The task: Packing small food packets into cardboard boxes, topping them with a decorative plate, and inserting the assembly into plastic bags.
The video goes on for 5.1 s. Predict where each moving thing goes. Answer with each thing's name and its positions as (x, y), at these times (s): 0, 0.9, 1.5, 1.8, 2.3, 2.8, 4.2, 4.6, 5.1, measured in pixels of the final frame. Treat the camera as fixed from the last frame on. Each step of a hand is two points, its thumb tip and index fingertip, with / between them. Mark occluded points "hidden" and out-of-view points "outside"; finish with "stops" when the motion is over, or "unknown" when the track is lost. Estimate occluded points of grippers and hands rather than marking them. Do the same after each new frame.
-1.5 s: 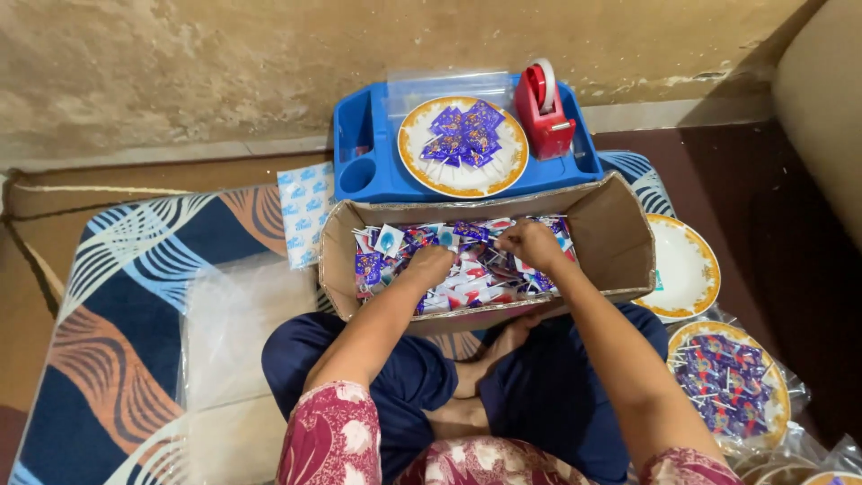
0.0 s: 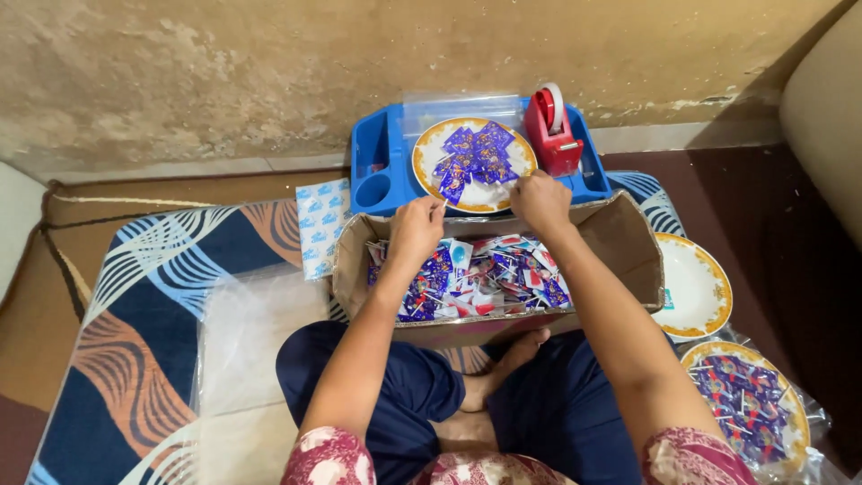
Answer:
purple lollipop packet: (453, 186) (466, 173) (466, 173) (466, 173) (466, 173) (466, 173) (466, 173) hidden hidden
purple lollipop packet: hidden hidden hidden hidden hidden hidden (441, 259) (446, 200) (460, 183)
purple lollipop packet: hidden hidden hidden hidden hidden hidden (488, 257) (496, 187) (488, 171)
left hand: (440, 211)/(444, 210) (406, 205)/(397, 213) (454, 325)/(471, 305) (421, 273)/(424, 256) (434, 275)/(433, 267) (435, 272)/(439, 262) (416, 264)/(415, 268) (423, 222)/(421, 224) (450, 206)/(446, 206)
right hand: (516, 190)/(521, 190) (535, 205)/(541, 212) (511, 288)/(503, 285) (511, 274)/(511, 274) (530, 237)/(531, 235) (504, 316)/(511, 311) (517, 264)/(519, 262) (517, 206)/(521, 203) (510, 175)/(511, 175)

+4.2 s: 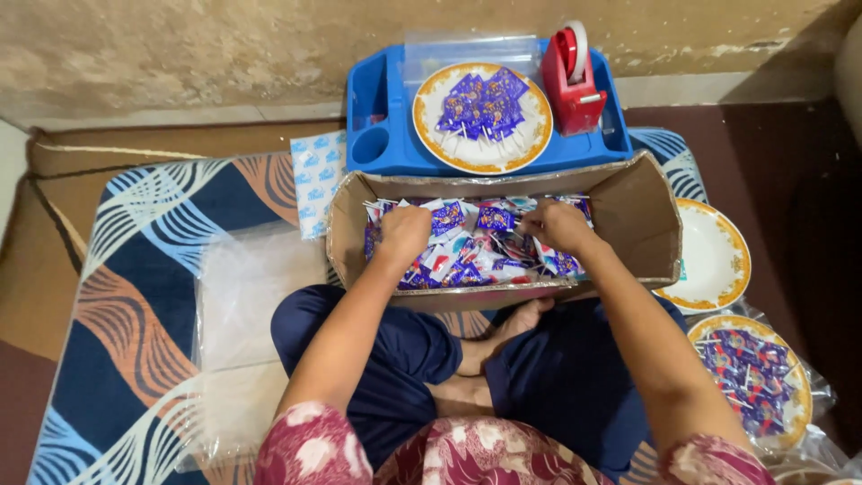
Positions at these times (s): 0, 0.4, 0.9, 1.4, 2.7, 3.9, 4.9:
purple lollipop packet: (446, 218) (453, 156) (469, 136) (469, 125) (469, 125) (469, 125) hidden
purple lollipop packet: (496, 218) (509, 141) (501, 123) (501, 126) (501, 126) (501, 126) hidden
purple lollipop packet: hidden hidden hidden hidden hidden (445, 241) (443, 132)
purple lollipop packet: hidden hidden hidden hidden hidden (500, 224) (487, 126)
left hand: (419, 224)/(418, 228) (426, 181)/(424, 183) (457, 163)/(453, 162) (443, 134)/(432, 142) (430, 223)/(432, 223) (422, 247)/(423, 246) (427, 162)/(429, 165)
right hand: (526, 228)/(529, 225) (532, 164)/(536, 161) (526, 128)/(526, 129) (523, 139)/(528, 139) (492, 248)/(493, 244) (522, 232)/(520, 231) (497, 150)/(500, 148)

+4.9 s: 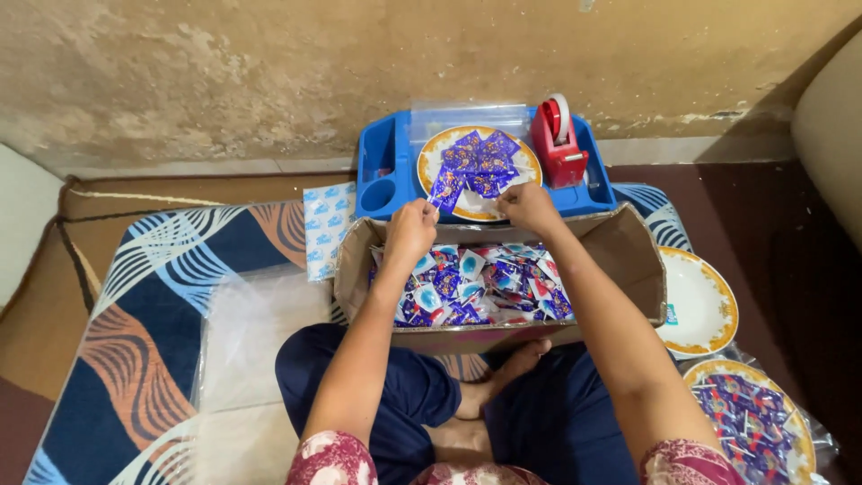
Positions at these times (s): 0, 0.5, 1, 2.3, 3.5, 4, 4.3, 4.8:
purple lollipop packet: (447, 189) (464, 183) (449, 170) (449, 170) (449, 170) (449, 170) hidden hidden
purple lollipop packet: hidden hidden hidden hidden hidden (422, 268) (455, 215) (473, 190)
purple lollipop packet: hidden hidden hidden hidden hidden (498, 277) (512, 202) (514, 169)
left hand: (433, 215)/(434, 218) (459, 200)/(460, 208) (414, 277)/(415, 280) (412, 257)/(413, 253) (423, 287)/(430, 284) (396, 284)/(398, 281) (436, 241)/(438, 240) (466, 216)/(461, 212)
right hand: (496, 204)/(498, 203) (508, 191)/(510, 192) (518, 256)/(525, 259) (520, 279)/(521, 278) (491, 282)/(501, 273) (533, 292)/(525, 290) (531, 229)/(532, 226) (529, 193)/(528, 191)

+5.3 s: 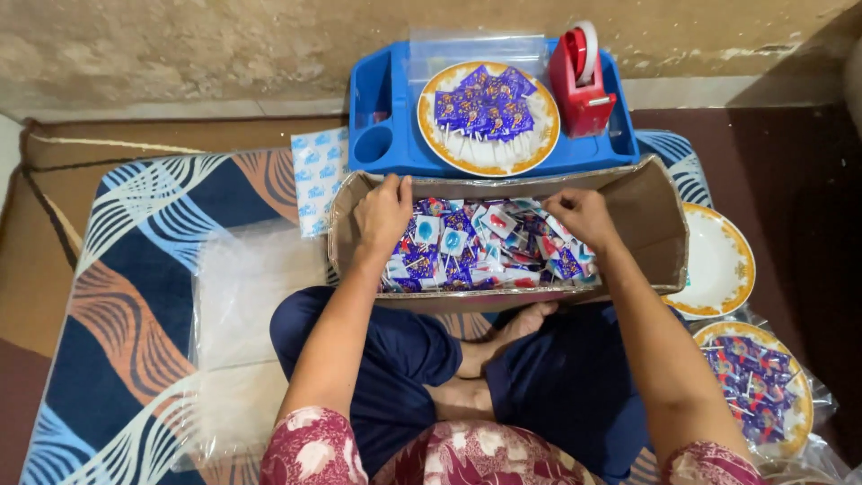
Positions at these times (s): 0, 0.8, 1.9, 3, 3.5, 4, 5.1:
purple lollipop packet: hidden hidden hidden (421, 237) (451, 179) (471, 145) (475, 134)
purple lollipop packet: hidden hidden hidden (495, 236) (512, 145) (510, 145) (507, 136)
left hand: (407, 180)/(400, 197) (415, 255)/(417, 253) (416, 238)/(420, 227) (401, 254)/(398, 250) (427, 209)/(426, 207) (469, 173)/(462, 172) (413, 249)/(411, 240)
right hand: (549, 207)/(546, 207) (491, 257)/(496, 252) (503, 253)/(505, 250) (524, 246)/(526, 244) (535, 179)/(541, 179) (534, 161)/(541, 159) (466, 278)/(476, 267)

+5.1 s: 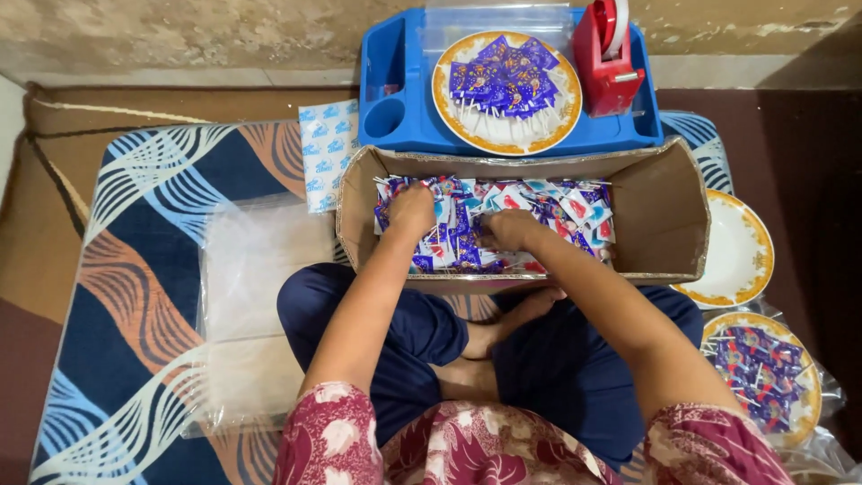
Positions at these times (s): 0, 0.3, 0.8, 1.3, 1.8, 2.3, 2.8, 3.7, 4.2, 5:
purple lollipop packet: hidden hidden hidden hidden hidden hidden (447, 207) (469, 125) (496, 116) (500, 99)
purple lollipop packet: hidden hidden hidden hidden hidden hidden (528, 218) (531, 109) (530, 96) (533, 99)
left hand: (424, 213)/(422, 204) (430, 212)/(437, 202) (435, 233)/(438, 232) (457, 238)/(446, 232) (452, 217)/(452, 217) (439, 235)/(446, 225) (430, 233)/(429, 223) (447, 160)/(443, 158) (476, 149)/(478, 141) (420, 203)/(420, 208)
right hand: (477, 245)/(488, 234) (477, 240)/(481, 226) (486, 209)/(484, 209) (507, 196)/(503, 193) (491, 218)/(497, 220) (504, 220)/(507, 216) (546, 227)/(548, 221) (542, 138)/(547, 135) (547, 109)/(547, 108) (554, 193)/(558, 191)

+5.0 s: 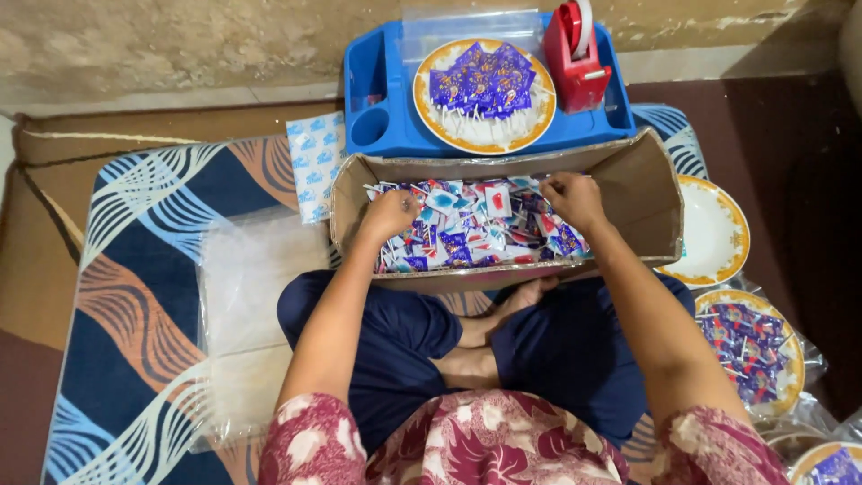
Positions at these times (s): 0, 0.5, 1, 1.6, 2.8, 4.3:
purple lollipop packet: hidden hidden hidden hidden (502, 215) (531, 204)
left hand: (413, 207)/(413, 211) (429, 230)/(441, 229) (440, 222)/(447, 211) (455, 218)/(457, 221) (416, 219)/(416, 215) (414, 223)/(416, 224)
right hand: (543, 189)/(547, 187) (523, 226)/(520, 223) (512, 223)/(511, 223) (494, 257)/(484, 238) (516, 216)/(512, 211) (554, 217)/(553, 215)

